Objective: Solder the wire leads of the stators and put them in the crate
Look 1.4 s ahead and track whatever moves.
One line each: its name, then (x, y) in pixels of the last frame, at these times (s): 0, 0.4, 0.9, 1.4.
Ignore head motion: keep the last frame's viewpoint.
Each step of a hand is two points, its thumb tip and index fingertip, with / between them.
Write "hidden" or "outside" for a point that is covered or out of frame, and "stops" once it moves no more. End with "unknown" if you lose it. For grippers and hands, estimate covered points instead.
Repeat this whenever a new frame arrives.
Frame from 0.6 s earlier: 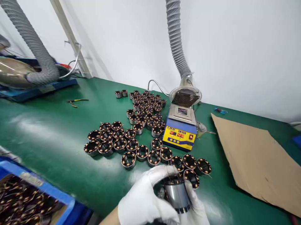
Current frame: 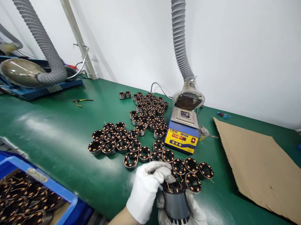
copper-wound stator: (176, 201) (171, 201) (181, 201) (182, 207)
left hand: (167, 168)/(170, 168) (161, 152)/(158, 145) (159, 160)/(160, 156) (172, 177)/(171, 165)

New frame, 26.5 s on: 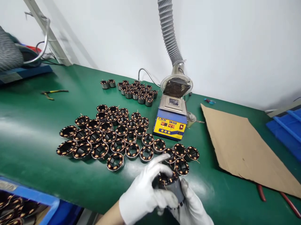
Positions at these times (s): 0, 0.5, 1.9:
copper-wound stator: (172, 189) (167, 193) (170, 187)
left hand: (171, 201)/(172, 175) (159, 163)/(164, 177) (154, 168)/(160, 161)
right hand: (182, 182)/(168, 176) (181, 192)/(162, 177) (158, 192)/(168, 169)

